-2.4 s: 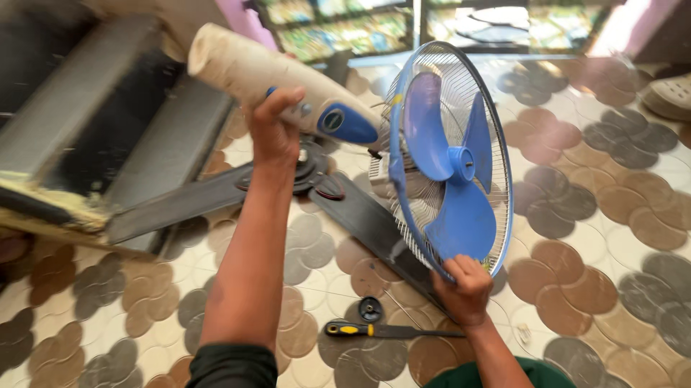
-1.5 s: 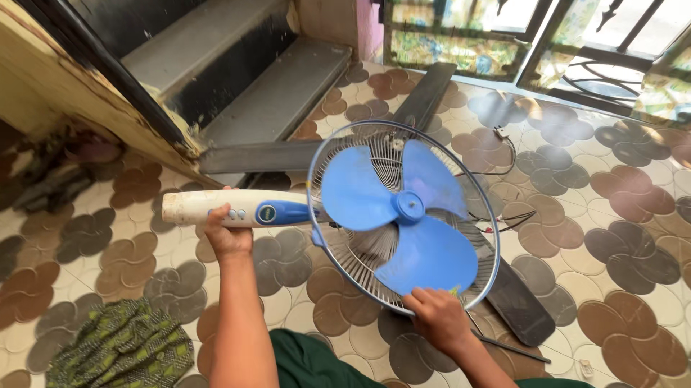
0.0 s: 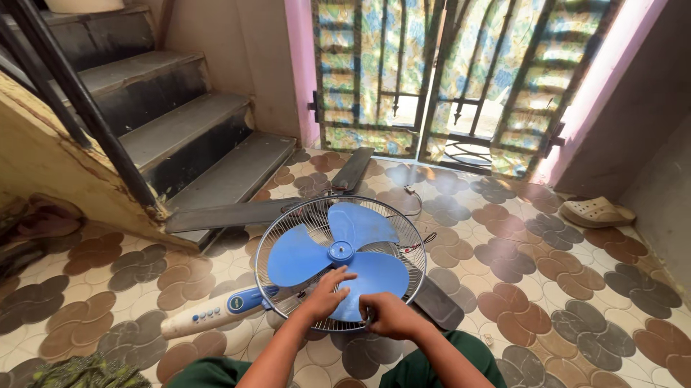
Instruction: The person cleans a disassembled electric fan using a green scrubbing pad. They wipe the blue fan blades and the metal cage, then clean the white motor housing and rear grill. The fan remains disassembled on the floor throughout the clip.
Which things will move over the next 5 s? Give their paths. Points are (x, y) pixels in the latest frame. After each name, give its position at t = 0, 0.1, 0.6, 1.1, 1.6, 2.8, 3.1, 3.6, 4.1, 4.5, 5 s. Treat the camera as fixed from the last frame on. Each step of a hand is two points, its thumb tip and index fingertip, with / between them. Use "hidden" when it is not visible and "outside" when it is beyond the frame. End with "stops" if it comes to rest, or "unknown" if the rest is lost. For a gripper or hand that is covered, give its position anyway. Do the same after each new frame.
white electric fan with blue blades: (327, 262) (327, 262) (327, 262) (319, 258) (319, 262) (334, 270) (333, 270) (340, 268) (344, 267) (344, 266) (333, 251)
small green patterned cleaning rag: (369, 315) (381, 292) (319, 289) (291, 246) (289, 274) (310, 264) (311, 263) (303, 269) (308, 331) (374, 330) (376, 292)
left hand: (354, 289)/(359, 272) (356, 311)/(366, 283) (310, 276)/(315, 273) (268, 256)/(279, 247) (260, 253)/(284, 247) (285, 271)/(284, 249) (283, 268)/(282, 247) (285, 263)/(284, 248) (276, 262)/(278, 251) (284, 274)/(270, 246) (269, 262)/(264, 256)
right hand: (371, 328)/(369, 317) (366, 299)/(373, 295) (297, 302)/(300, 260) (287, 246)/(277, 230) (285, 276)/(277, 270) (304, 259)/(302, 250) (306, 259)/(304, 251) (290, 268)/(288, 257) (315, 325)/(300, 322) (372, 330)/(368, 320) (377, 286)/(375, 281)

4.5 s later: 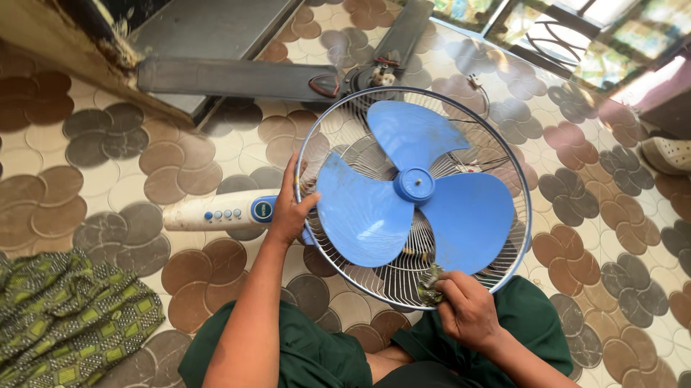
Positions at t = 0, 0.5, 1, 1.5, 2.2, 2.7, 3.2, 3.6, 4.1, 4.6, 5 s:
white electric fan with blue blades: (394, 194) (374, 165) (380, 157) (376, 155) (373, 156) (378, 153) (342, 157) (333, 155) (326, 152) (407, 154) (396, 153)
small green patterned cleaning rag: (431, 285) (430, 232) (431, 184) stops
thin metal screwdriver: hidden hidden hidden hidden hidden (433, 265) (422, 247) (418, 239) (422, 238) (497, 242) (454, 282)
left hand: (316, 196)/(296, 153) (294, 176)/(282, 161) (337, 197)/(317, 166) (296, 193)/(298, 173) (291, 188)/(288, 171) (443, 287)/(455, 273) (428, 224)/(422, 214) (416, 226)/(413, 221) (419, 224)/(409, 220) (517, 245)/(517, 225) (254, 226)/(216, 234)
right hand: (441, 296)/(437, 284) (444, 235)/(441, 228) (468, 195)/(473, 180) (444, 248)/(447, 246) (430, 240)/(432, 236) (450, 257)/(450, 256) (437, 256)/(434, 255) (430, 253)/(430, 248) (433, 253)/(432, 248) (506, 234)/(506, 233) (445, 271)/(468, 261)

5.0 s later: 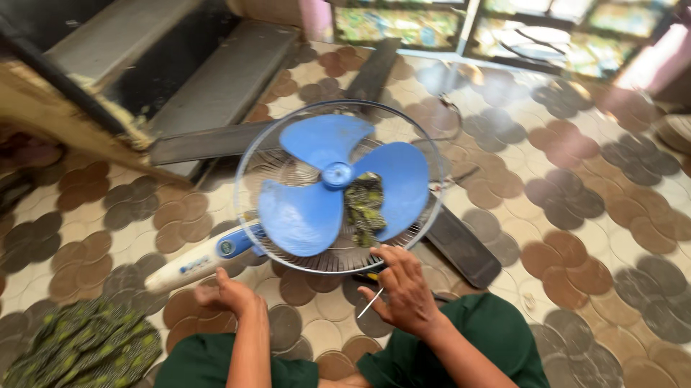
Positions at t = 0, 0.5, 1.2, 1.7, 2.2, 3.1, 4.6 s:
white electric fan with blue blades: (322, 189) (335, 194) (319, 211) (304, 212) (296, 217) stops
thin metal screwdriver: (373, 300) (343, 297) (340, 270) (338, 249) (328, 272) (325, 270) (321, 271)
small black screw knob: hidden hidden (261, 249) (261, 249) (257, 251) (239, 263) (254, 249)
left hand: (228, 266)/(202, 276) (228, 242)/(235, 236) (201, 225)/(197, 219) (265, 241)/(256, 245) (298, 236)/(284, 246) (283, 239)/(281, 246) (277, 223)/(295, 228)
right hand: (366, 289)/(384, 278) (347, 281)/(347, 278) (363, 253)/(388, 256) (330, 249)/(348, 249) (318, 251)/(336, 263) stops

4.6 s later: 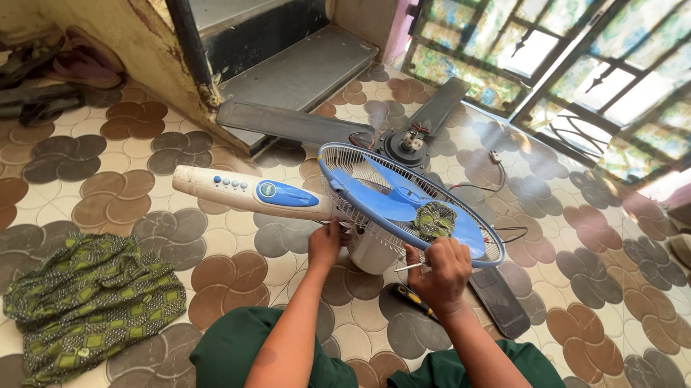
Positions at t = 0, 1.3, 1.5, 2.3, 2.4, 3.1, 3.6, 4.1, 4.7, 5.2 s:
thin metal screwdriver: (410, 266) (410, 265) (410, 266) (413, 271) (414, 269) (397, 253) (398, 254) (399, 256) (398, 258) (388, 303)
small black screw knob: (342, 227) (340, 229) (337, 227) (339, 228) (338, 228) (335, 225) (328, 229) (332, 230) hidden hidden
left hand: (339, 212)/(349, 223) (331, 222)/(340, 223) (346, 222)/(334, 226) (327, 221)/(344, 230) (323, 222)/(334, 227) (329, 217)/(343, 227) (336, 220)/(333, 226) (336, 226)/(339, 230) (377, 298)/(374, 286) (355, 222)/(318, 187)
right hand: (407, 244)/(429, 260) (404, 244)/(427, 261) (406, 244)/(428, 260) (409, 246)/(430, 262) (409, 246)/(431, 263) (393, 233)/(416, 249) (393, 234)/(416, 251) (395, 236)/(417, 252) (394, 236)/(417, 254) (386, 275)/(410, 290)

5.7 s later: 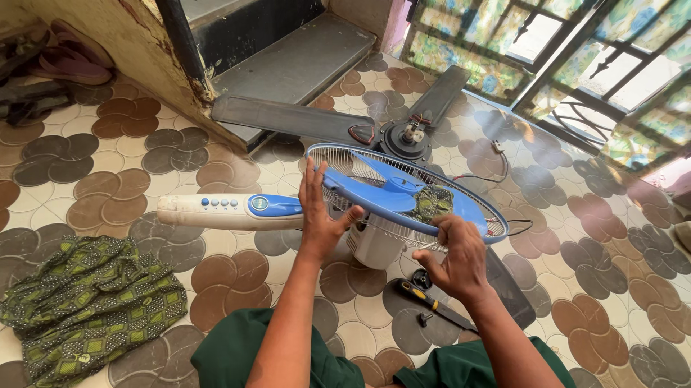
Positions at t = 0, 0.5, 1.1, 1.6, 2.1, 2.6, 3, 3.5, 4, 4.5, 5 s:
white electric fan with blue blades: (378, 203) (367, 190) (369, 189) (374, 184) (372, 187) (365, 196) (366, 199) (369, 196) (368, 196) (368, 192) (356, 196)
thin metal screwdriver: (428, 247) (327, 216) (315, 193) hidden hidden hidden hidden hidden hidden hidden (346, 170)
left hand: (364, 212)/(320, 163) (329, 183)/(292, 159) (326, 193)/(292, 162) (325, 191)/(292, 161) (331, 191)/(294, 161) (335, 197)/(291, 161) (334, 197)/(294, 162) (335, 197)/(300, 164) (331, 191)/(303, 165) (329, 191)/(303, 163) (336, 199)/(292, 164)
right hand: (412, 251)/(440, 233) (344, 228)/(345, 217) (319, 198)/(324, 195) (326, 199)/(323, 184) (326, 204)/(324, 193) (320, 186)/(324, 176) (322, 186)/(325, 184) (319, 191)/(321, 182) (314, 184)/(317, 180) (302, 181)/(313, 179) (349, 175)/(367, 177)

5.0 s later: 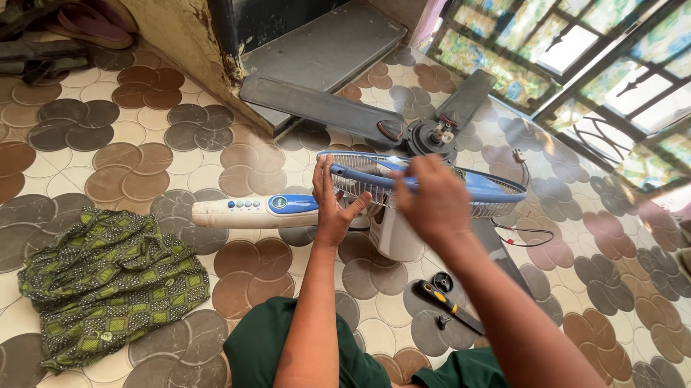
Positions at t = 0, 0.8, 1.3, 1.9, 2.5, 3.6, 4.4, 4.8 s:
white electric fan with blue blades: (391, 196) (430, 205) (450, 215) (481, 195) (523, 168) (430, 210) (372, 214) (383, 217)
thin metal screwdriver: (392, 169) hidden hidden hidden hidden (460, 301) (464, 295) (457, 307)
left hand: (371, 196)/(327, 156) (396, 213)/(354, 170) (376, 206)/(353, 205) (438, 142)/(423, 115) (655, 102)/outside (520, 239)/(554, 208) (458, 268)/(481, 245) (449, 264)/(463, 249)
right hand: (395, 175)/(412, 179) (462, 267)/(495, 252) (478, 292)/(510, 295) (485, 284)/(518, 298) (422, 265)/(429, 270) (442, 319)/(457, 294) (458, 312)/(460, 288) (466, 319)/(459, 308)

